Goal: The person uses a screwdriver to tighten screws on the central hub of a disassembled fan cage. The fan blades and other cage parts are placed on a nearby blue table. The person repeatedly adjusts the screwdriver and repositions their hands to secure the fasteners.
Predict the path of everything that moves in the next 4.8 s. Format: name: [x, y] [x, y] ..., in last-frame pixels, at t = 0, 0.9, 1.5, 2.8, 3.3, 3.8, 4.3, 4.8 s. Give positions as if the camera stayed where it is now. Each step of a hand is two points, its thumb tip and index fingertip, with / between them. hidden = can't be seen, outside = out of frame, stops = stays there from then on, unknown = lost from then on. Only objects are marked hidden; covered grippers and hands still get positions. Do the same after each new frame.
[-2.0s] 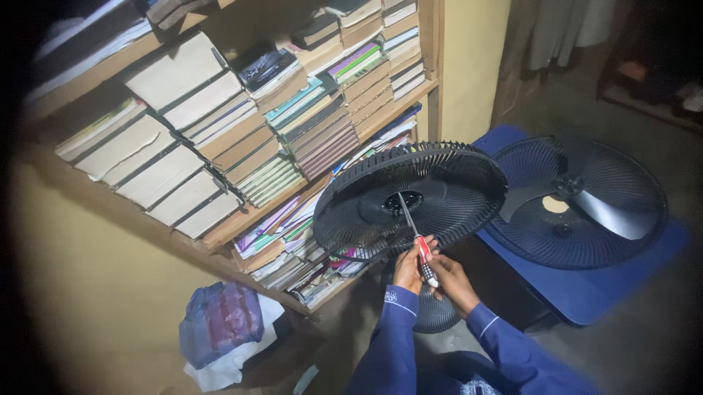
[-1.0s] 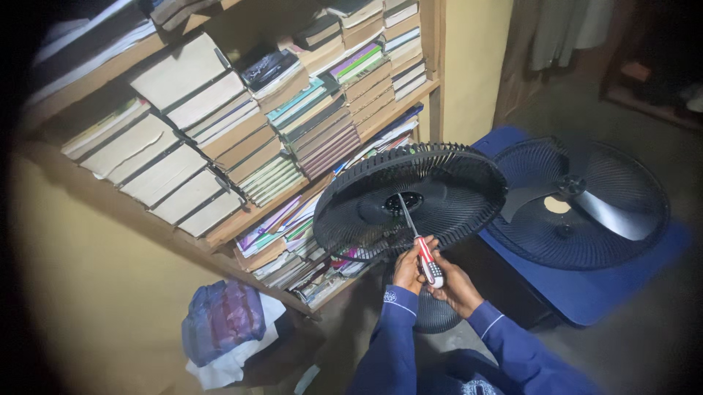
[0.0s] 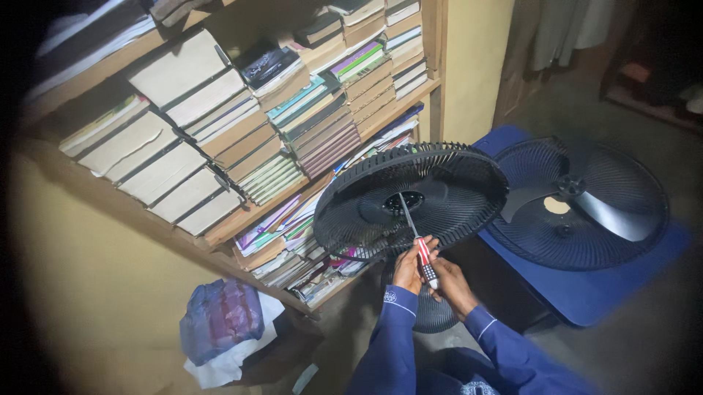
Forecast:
left hand: [415, 241]/[429, 238] [416, 243]/[430, 239] [416, 245]/[430, 240] [422, 246]/[434, 241] stops
right hand: [434, 258]/[423, 268] [434, 258]/[425, 269] [423, 265]/[427, 267] [425, 275]/[437, 273] [434, 269]/[430, 271] [441, 267]/[428, 270] [433, 266]/[432, 268] [431, 268]/[434, 267]

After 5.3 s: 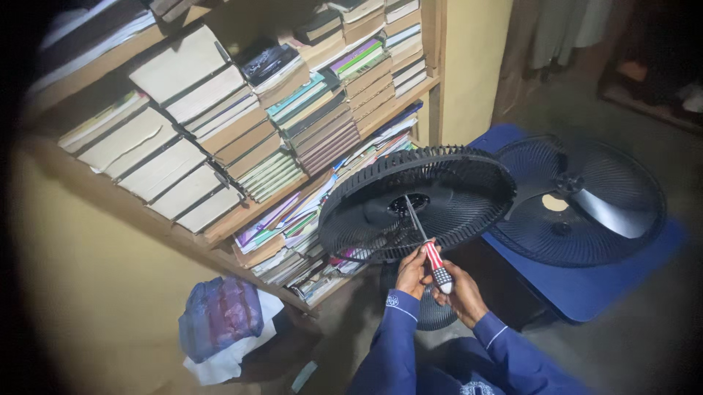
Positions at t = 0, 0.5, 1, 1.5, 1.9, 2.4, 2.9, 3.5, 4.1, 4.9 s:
screwdriver with stars-and-stripes handle: [429, 246] [429, 248] [429, 252] [427, 251] [428, 249] [428, 252] [425, 258] [415, 260] stops
left hand: [422, 249]/[432, 241] [423, 248]/[432, 240] [421, 243]/[427, 233] [405, 210]/[406, 199] [404, 208]/[407, 198] [404, 207]/[408, 197] [401, 217]/[405, 206] [397, 227]/[395, 213] stops
right hand: [448, 263]/[434, 265] [428, 275]/[438, 268] [443, 274]/[435, 274] [434, 277]/[431, 269] [430, 282]/[438, 268] [436, 277]/[434, 274] [433, 281]/[432, 277] [425, 281]/[423, 279] stops

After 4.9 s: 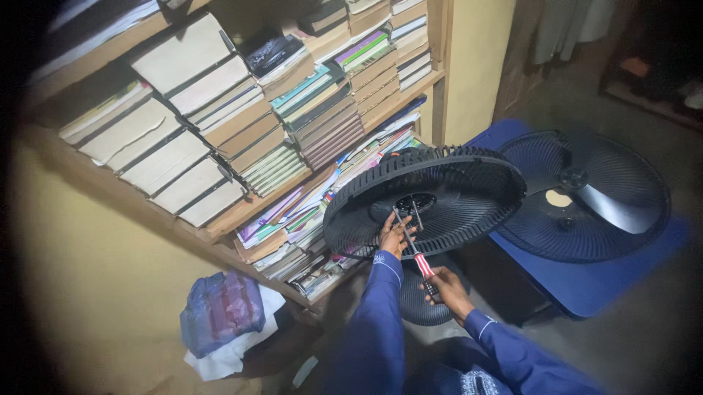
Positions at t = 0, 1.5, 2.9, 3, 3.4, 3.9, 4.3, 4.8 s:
left hand: [403, 224]/[395, 209] [414, 231]/[420, 230] [413, 243]/[415, 242] [411, 244]/[415, 242] [414, 250]/[419, 249] [415, 250]/[425, 248] stops
right hand: [431, 277]/[426, 275] [428, 269]/[427, 270] [417, 274]/[411, 280] [424, 271]/[411, 278] [419, 277]/[418, 277] [433, 272]/[419, 275] [437, 274]/[432, 274] [433, 270]/[421, 272]

